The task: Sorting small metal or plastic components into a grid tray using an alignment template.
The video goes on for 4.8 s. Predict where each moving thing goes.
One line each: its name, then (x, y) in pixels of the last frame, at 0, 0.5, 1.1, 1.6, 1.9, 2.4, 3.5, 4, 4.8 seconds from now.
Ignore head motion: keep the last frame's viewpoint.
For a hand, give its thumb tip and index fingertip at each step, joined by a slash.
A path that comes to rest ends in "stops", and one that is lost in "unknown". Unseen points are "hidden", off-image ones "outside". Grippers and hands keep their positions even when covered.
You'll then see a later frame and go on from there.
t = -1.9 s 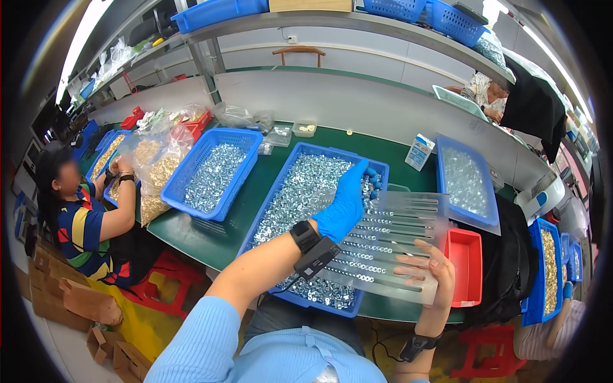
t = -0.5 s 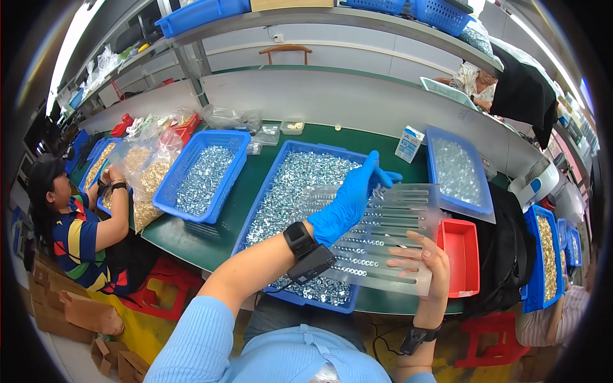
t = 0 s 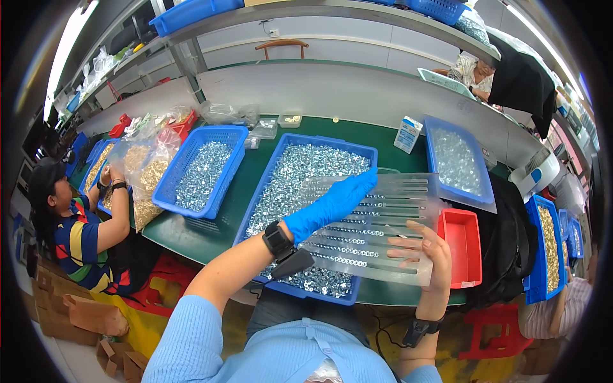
clear slotted plastic tray: (374, 226) (366, 228) (388, 239) (369, 247) (363, 240) stops
handful of silver metal parts: hidden hidden hidden (305, 188) (338, 175) (355, 177) (357, 183) (358, 168) hidden
left hand: (371, 181)/(374, 175) (376, 217)/(379, 199) (317, 211)/(311, 188) (312, 191)/(310, 181) (349, 178)/(344, 178) (368, 189)/(367, 186) (375, 181)/(376, 179) (353, 136)/(360, 152) (357, 148)/(379, 167)
right hand: (427, 239)/(409, 223) (423, 239)/(407, 222) (479, 259)/(460, 239) (468, 262)/(443, 250) (444, 253)/(424, 238) (438, 245)/(416, 233) (438, 242)/(417, 229) (435, 245)/(415, 230) (435, 246)/(414, 232)

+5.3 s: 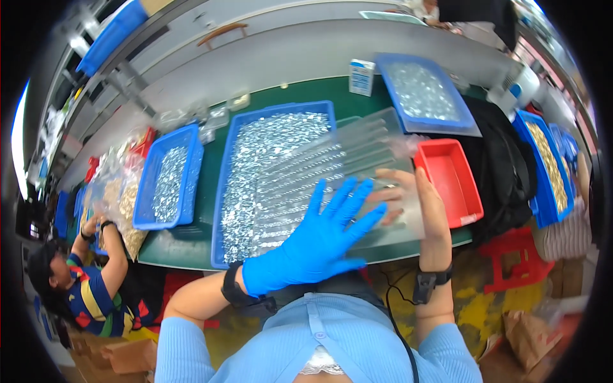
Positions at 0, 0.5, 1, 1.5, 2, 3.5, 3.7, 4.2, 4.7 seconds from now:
clear slotted plastic tray: (330, 191) (359, 178) (338, 186) (333, 183) (333, 186) (368, 160) (337, 163) (319, 176) (314, 177)
handful of silver metal parts: hidden hidden hidden hidden hidden (275, 155) (272, 148) (350, 139) (338, 141)
left hand: (362, 261)/(382, 204) (343, 227)/(346, 182) (352, 224)/(350, 180) (352, 235)/(358, 195) (366, 233)/(378, 192) (284, 160)/(280, 152) (284, 147)/(284, 147) (369, 144)/(364, 143) (316, 106)/(330, 111)
right hand: (422, 167)/(385, 172) (394, 165)/(394, 164) (369, 163)/(366, 161) (367, 159)/(372, 159) (376, 176)/(361, 165) (464, 179)/(442, 156) (423, 171)/(402, 154) (388, 179)/(367, 165) (389, 178)/(369, 167)

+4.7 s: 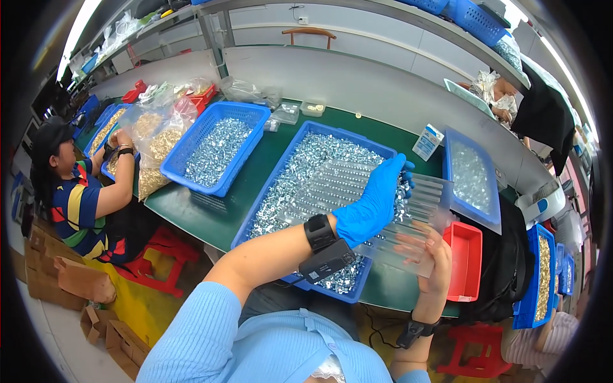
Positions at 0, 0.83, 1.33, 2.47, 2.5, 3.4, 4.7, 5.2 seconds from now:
clear slotted plastic tray: (369, 213) (369, 213) (370, 213) (392, 200) (391, 200) (390, 199) (373, 214) (397, 225)
handful of silver metal parts: (401, 191) (398, 215) hidden hidden hidden hidden hidden hidden
left hand: (399, 155)/(406, 164) (397, 168)/(411, 204) (388, 247)/(398, 230) (361, 231)/(355, 180) (361, 231)/(355, 180) (358, 231)/(350, 181) (374, 259)/(377, 206) unknown

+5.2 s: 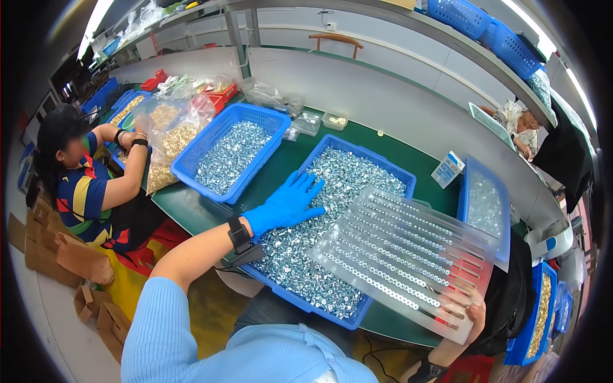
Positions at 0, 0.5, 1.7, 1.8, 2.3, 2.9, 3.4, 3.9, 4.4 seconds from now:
clear slotted plastic tray: (407, 257) (402, 247) (394, 252) (393, 254) (380, 239) (383, 225) (373, 236) (366, 235) (368, 231)
right hand: (475, 302)/(460, 281) (480, 291)/(465, 270) (470, 291)/(456, 268) (470, 295)/(456, 272) (444, 262)/(429, 240) (445, 250)/(427, 233) (449, 274)/(434, 254) (438, 268)/(424, 253) (450, 259)/(440, 248)

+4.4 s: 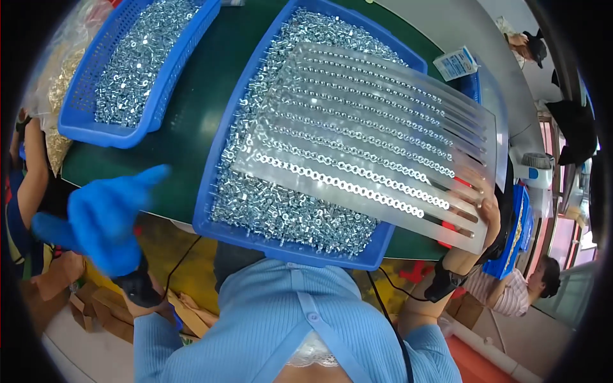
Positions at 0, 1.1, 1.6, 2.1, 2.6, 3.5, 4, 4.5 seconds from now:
clear slotted plastic tray: (374, 139) (369, 130) (373, 120) (371, 136) (420, 149) (441, 175) (439, 185) (444, 189)
left hand: (53, 153)/(119, 170) (54, 157)/(46, 153) (32, 174)/(55, 96) (59, 165)/(105, 80) (253, 134)/(247, 98) (307, 134)/(297, 103) (305, 88)/(306, 73) (426, 93)/(422, 88)
right hand: (486, 203)/(465, 175) (463, 180)/(443, 158) (468, 178)/(450, 154) (474, 196)/(449, 170) (492, 197)/(473, 165) (504, 221)/(487, 191) (505, 227)/(482, 198) (493, 215)/(470, 192)

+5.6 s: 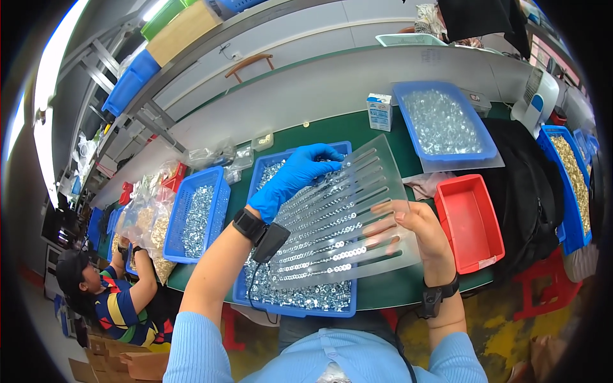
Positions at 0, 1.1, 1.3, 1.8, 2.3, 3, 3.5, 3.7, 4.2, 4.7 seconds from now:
clear slotted plastic tray: (340, 222) (338, 220) (336, 223) (339, 219) (337, 222) (343, 212) (356, 214) (343, 215) (345, 215) (346, 210)
handful of silver metal parts: (328, 163) (347, 155) (322, 159) hidden hidden hidden hidden hidden hidden hidden
handful of silver metal parts: hidden hidden hidden hidden hidden hidden hidden (266, 211) (378, 171) hidden
left hand: (340, 162)/(341, 157) (329, 118)/(346, 120) (305, 127)/(323, 128) (336, 136)/(359, 134) (334, 185)/(335, 164) (269, 211)/(258, 194) (292, 225)/(286, 214) (276, 208)/(272, 203) (384, 174)/(379, 172) (351, 164)/(351, 168)
right hand: (397, 213)/(375, 210) (400, 209)/(379, 207) (401, 208)/(379, 206) (402, 206)/(379, 204) (403, 201)/(381, 200) (426, 192)/(403, 186) (444, 191)/(418, 187) (426, 195)/(401, 192) (407, 195)/(385, 196) (407, 194)/(386, 196)

